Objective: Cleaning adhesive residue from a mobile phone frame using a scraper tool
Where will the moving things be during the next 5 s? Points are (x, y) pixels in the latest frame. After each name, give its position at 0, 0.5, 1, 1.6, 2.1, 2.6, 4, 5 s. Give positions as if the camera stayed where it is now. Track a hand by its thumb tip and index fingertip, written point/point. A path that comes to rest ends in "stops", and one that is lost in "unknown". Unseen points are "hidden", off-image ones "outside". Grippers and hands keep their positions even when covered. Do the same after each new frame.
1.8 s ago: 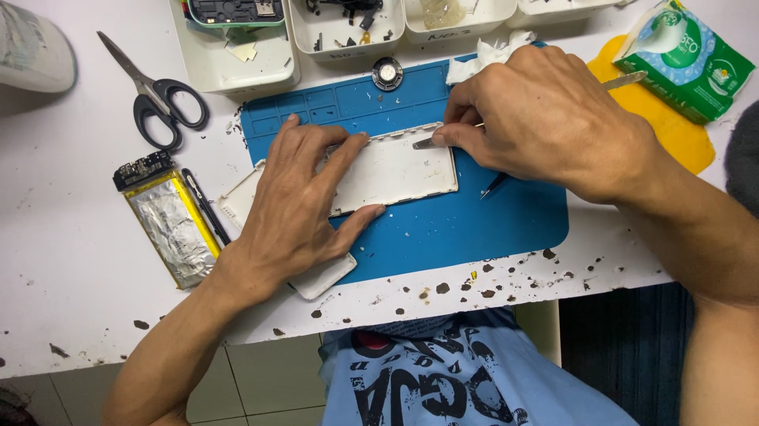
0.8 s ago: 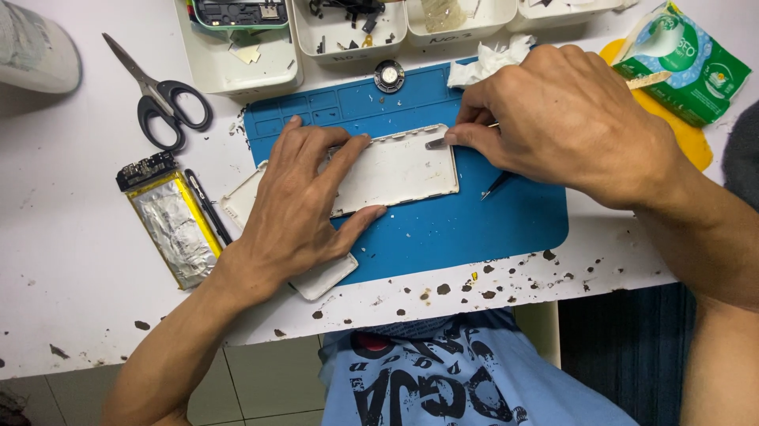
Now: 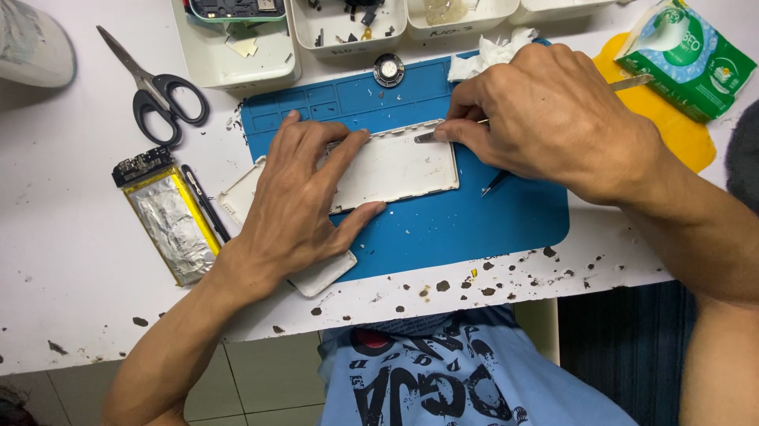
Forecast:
gold metal scraper tool: (534, 109) (545, 99) (555, 102) (553, 87) (671, 149) (549, 53) (531, 62) (522, 70)
right hand: (437, 130)/(456, 105) (446, 129)/(467, 102) (449, 129)/(474, 105) (462, 104)/(457, 80) (659, 91)/(628, 62) (488, 108)/(472, 117) (453, 98)/(457, 97) (447, 107)/(450, 103)

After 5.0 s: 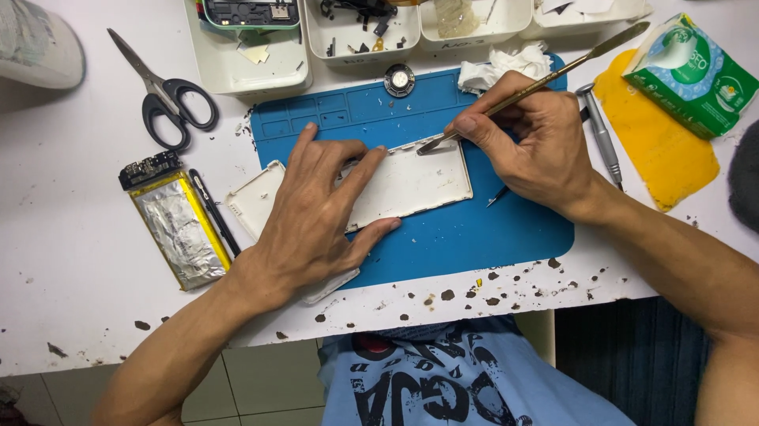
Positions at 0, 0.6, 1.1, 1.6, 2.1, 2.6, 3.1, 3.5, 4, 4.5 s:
gold metal scraper tool: (534, 88) (536, 93) (541, 96) (561, 99) (543, 170) (530, 199) (517, 205) (526, 196) (521, 199) (530, 188)
right hand: (458, 121)/(460, 117) (456, 126)/(461, 119) (461, 128)/(467, 123) (476, 129)/(495, 121) (449, 177)/(481, 171) (455, 183)/(435, 163) (451, 183)/(428, 159) (458, 178)/(432, 154) (452, 184)/(431, 164) (456, 176)/(432, 167)

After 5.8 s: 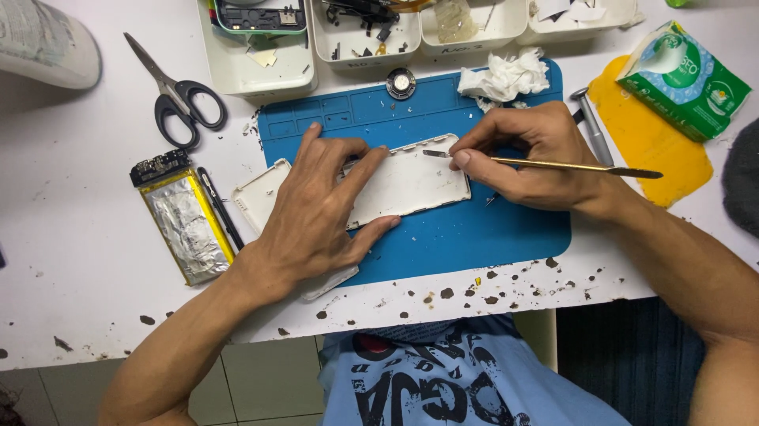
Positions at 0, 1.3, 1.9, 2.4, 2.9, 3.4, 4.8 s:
gold metal scraper tool: (541, 163) (528, 159) (588, 107) (569, 106) (566, 114) (542, 119) (654, 85)
right hand: (456, 159)/(452, 151) (448, 159)/(447, 153) (508, 99)/(484, 94) (483, 125)/(481, 113) (473, 143)/(467, 137) (465, 146)/(455, 134) (528, 128)/(510, 125)

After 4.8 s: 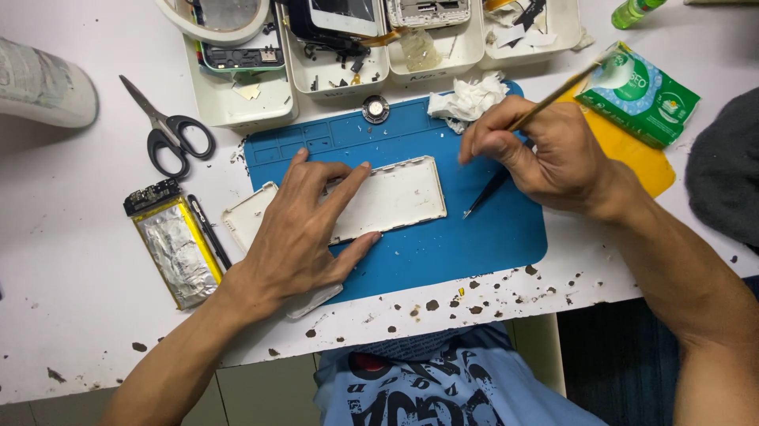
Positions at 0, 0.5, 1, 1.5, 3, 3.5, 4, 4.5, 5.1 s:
gold metal scraper tool: (540, 106) (463, 150) (464, 147) (426, 155) stops
black tweezers: (495, 183) (495, 183) (495, 183) (492, 182) (447, 148) (447, 154) (451, 142) (445, 151) (451, 146)
right hand: (487, 145)/(473, 143) (471, 156)/(462, 138) (480, 158)/(465, 136) (516, 188)/(490, 169) (429, 178)/(429, 158) (428, 181)/(429, 168) (433, 175)/(434, 156) (428, 180)/(426, 168) (429, 176)/(433, 165)

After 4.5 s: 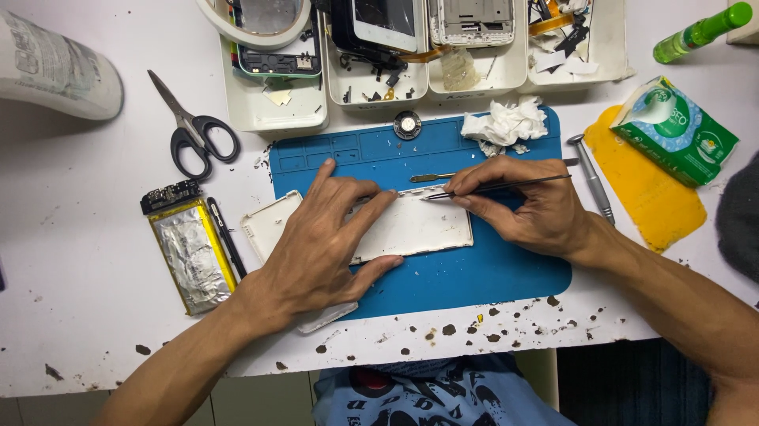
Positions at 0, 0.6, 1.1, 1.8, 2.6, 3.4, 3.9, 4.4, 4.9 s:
black tweezers: (498, 186) (503, 180) (506, 178) (510, 180) (520, 157) (547, 230) (758, 156) (564, 205) (591, 176)
white phone frame: (400, 224) (400, 224) (398, 225) (400, 228) (399, 226) (422, 252) stops
left hand: (404, 259)/(393, 194) (404, 259)/(393, 194) (403, 260)/(394, 194) (405, 261)/(395, 196) (405, 259)/(395, 194) (442, 239)/(441, 232) (427, 255)/(427, 255) (444, 253)/(440, 227) (416, 242)/(397, 217)
right hand: (458, 203)/(458, 191) (460, 198)/(464, 188) (463, 198)/(465, 184) (468, 197)/(469, 182) (479, 180)/(480, 163) (476, 254)/(475, 223) (718, 162)/(687, 125) (501, 226)/(495, 200) (539, 191)/(523, 177)

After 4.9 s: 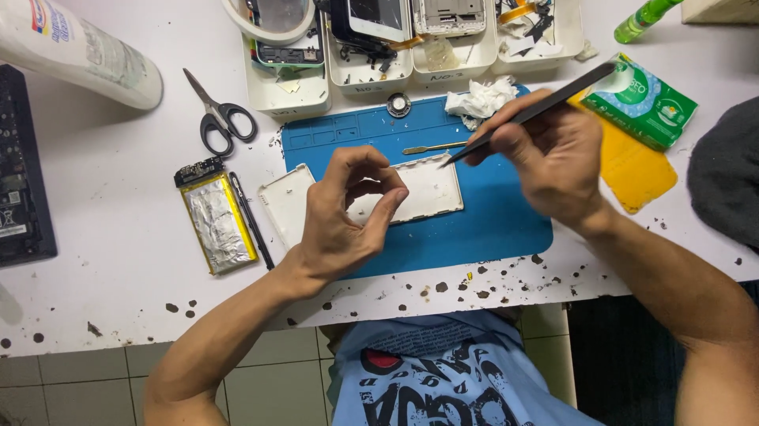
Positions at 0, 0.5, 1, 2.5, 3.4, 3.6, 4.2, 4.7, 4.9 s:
gold metal scraper tool: (460, 144) (460, 144) (460, 144) (460, 144) (504, 151) (506, 166) (497, 179) (503, 172) (501, 174)
black tweezers: (530, 112) (512, 173) (507, 187) (509, 189) hidden hidden hidden hidden hidden
white phone frame: (403, 192) (403, 192) (391, 191) (385, 195) stops
left hand: (402, 192)/(383, 165) (369, 170)/(343, 184) (395, 228)/(387, 165) stops
right hand: (498, 136)/(488, 130) (524, 197)/(516, 172) (518, 206)/(539, 193) (472, 124)/(452, 103) (463, 181)/(425, 158) (468, 192)/(422, 169) stops

